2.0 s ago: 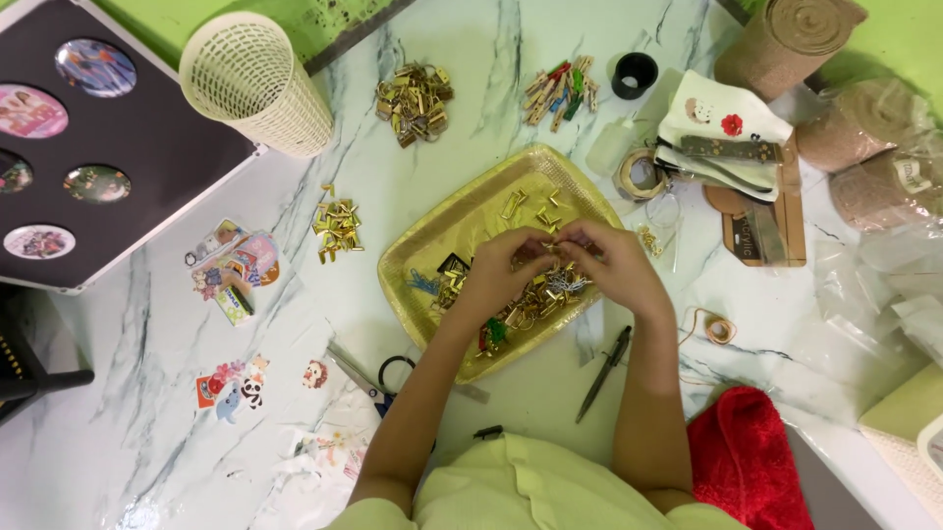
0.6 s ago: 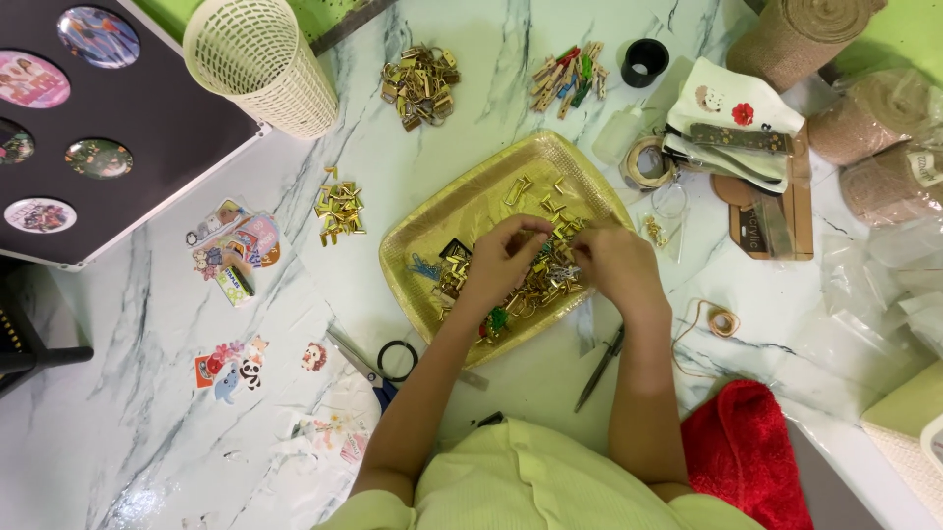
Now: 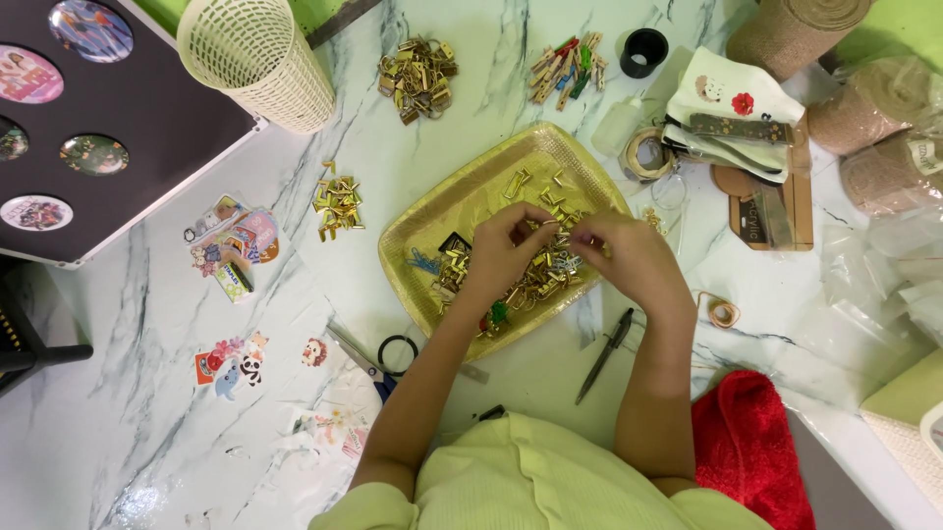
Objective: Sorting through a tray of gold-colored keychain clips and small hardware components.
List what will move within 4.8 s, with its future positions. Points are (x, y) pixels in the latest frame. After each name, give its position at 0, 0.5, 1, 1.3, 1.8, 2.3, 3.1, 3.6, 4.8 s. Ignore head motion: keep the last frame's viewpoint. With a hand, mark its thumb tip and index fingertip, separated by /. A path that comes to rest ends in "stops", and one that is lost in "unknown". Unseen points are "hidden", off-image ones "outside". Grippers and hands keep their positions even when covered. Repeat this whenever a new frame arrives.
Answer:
bunch of gold keychain clips: (528, 230) (500, 217) (508, 243) (526, 261) (530, 248) (500, 243) (477, 251) (491, 268) (435, 249)
left hand: (553, 231)/(547, 222) (523, 212)/(526, 203) (530, 240)/(535, 236) (547, 278)/(541, 254) (547, 269)/(543, 235) (524, 244)/(526, 233) (497, 250)/(503, 243) (512, 274)/(514, 259) (456, 245)/(460, 239)
right hand: (573, 247)/(578, 232) (557, 244)/(551, 236) (565, 293)/(557, 272) (554, 264)/(558, 255) (551, 245)/(557, 237) (549, 266)/(553, 253) (531, 293)/(541, 284) (528, 289)/(541, 273) (516, 263)/(513, 257)

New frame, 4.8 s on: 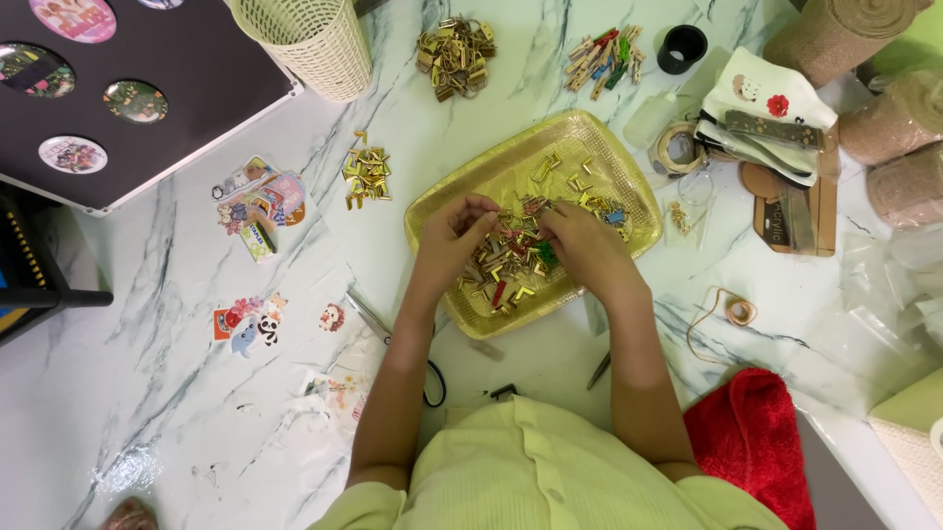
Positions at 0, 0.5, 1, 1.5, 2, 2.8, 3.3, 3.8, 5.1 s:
bunch of gold keychain clips: (470, 219) (450, 215) (435, 217) (477, 238) (480, 235) (479, 189) (446, 40) (434, 51) hidden
left hand: (492, 217)/(495, 211) (470, 208)/(474, 203) (452, 209)/(459, 201) (496, 241)/(499, 231) (492, 242)/(494, 227) (494, 196)/(496, 176) (454, 57)/(451, 31) (444, 90)/(416, 17) (466, 247)/(468, 227)
right hand: (549, 239)/(546, 233) (530, 249)/(524, 241) (492, 258)/(496, 250) (519, 235)/(518, 222) (508, 246)/(510, 235) (506, 212)/(512, 188) (465, 88)/(464, 61) (453, 71)/(442, 27) (499, 235)/(490, 218)

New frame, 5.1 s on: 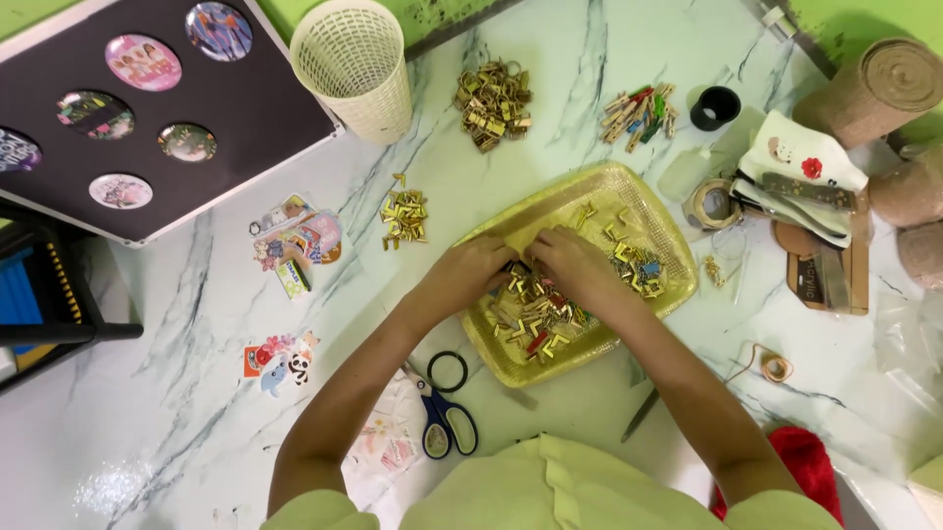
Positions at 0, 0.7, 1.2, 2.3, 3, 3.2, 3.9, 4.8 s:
gold keychain clip with ring: hidden (542, 262) (533, 234) (531, 240) (494, 119) (492, 123) hidden hidden
left hand: (509, 281)/(512, 263) (537, 279)/(539, 257) (533, 250)/(526, 241) (540, 263)/(536, 247) (500, 118)/(496, 109) (494, 125)/(494, 109) (505, 281)/(504, 273) (502, 283)/(502, 271)
right hand: (539, 270)/(531, 254) (547, 273)/(552, 262) (545, 239)/(550, 222) (548, 246)/(550, 229) (528, 219)/(530, 194) (529, 224)/(528, 200) (523, 278)/(521, 272) (528, 282)/(528, 273)

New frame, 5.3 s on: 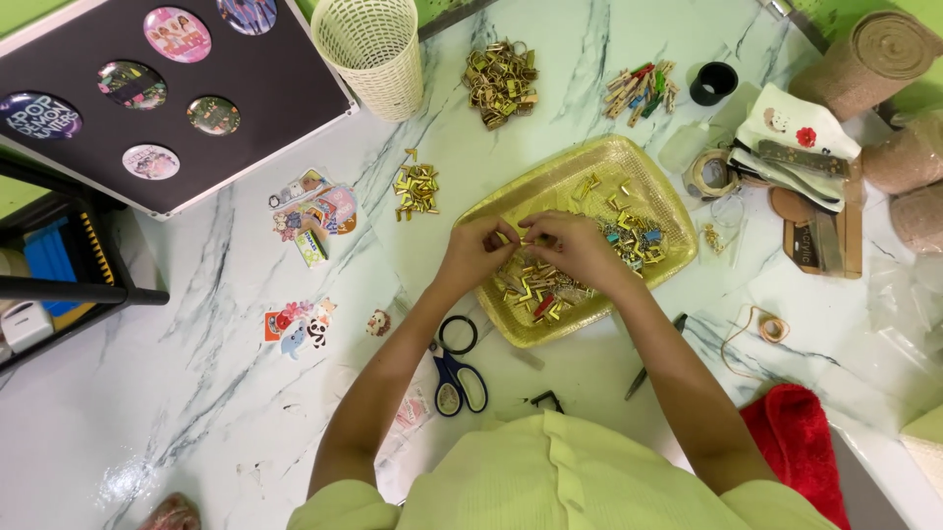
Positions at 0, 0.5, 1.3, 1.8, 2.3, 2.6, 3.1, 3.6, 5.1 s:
handful of gold corner pieces: (504, 238) (518, 248) (521, 269) (517, 253) (504, 251) (514, 271) (522, 266) (524, 262) (532, 277)
left hand: (510, 248)/(512, 239) (502, 225)/(527, 235) (528, 273)/(522, 262) (520, 240)/(523, 256) (511, 228)/(507, 249) (528, 277)/(523, 268) (527, 270)/(520, 263) (526, 230)/(538, 250) (526, 243)/(545, 260)
right hand: (527, 250)/(531, 237) (526, 257)/(525, 236) (567, 257)/(567, 245) (565, 260)/(569, 251) (542, 257)/(551, 243) (546, 259)/(550, 250) (566, 271)/(557, 263) (532, 260)/(530, 238) (544, 259)/(543, 245)

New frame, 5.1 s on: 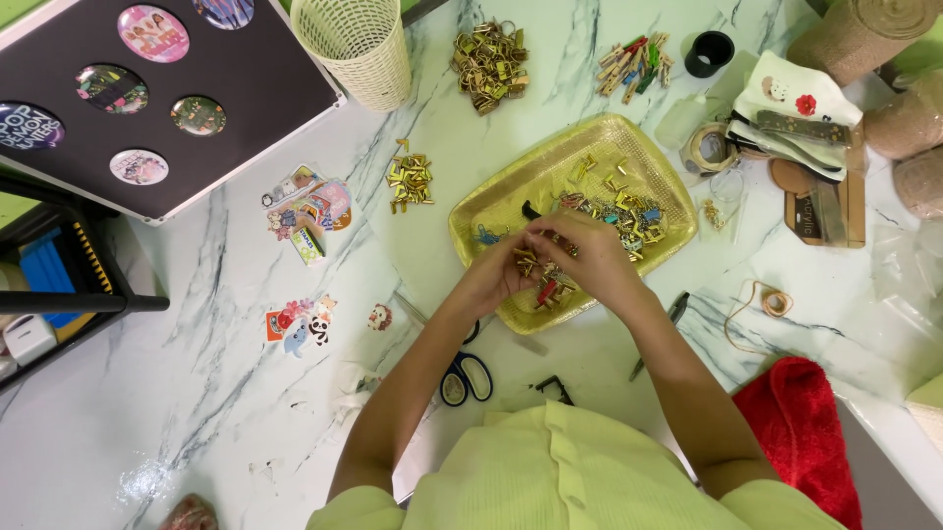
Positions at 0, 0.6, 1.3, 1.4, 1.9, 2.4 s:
handful of gold corner pieces: (525, 262) (519, 270) (531, 290) (524, 278) (461, 239) (401, 164)
left hand: (517, 228)/(537, 244) (525, 240)/(527, 269) (552, 301)/(549, 294) (549, 290)/(541, 285) (444, 205)/(468, 202) (380, 155)/(384, 149)
right hand: (534, 244)/(532, 229) (549, 280)/(546, 270) (574, 286)/(570, 277) (572, 284)/(570, 274) (450, 227)/(444, 211) (399, 134)/(391, 118)

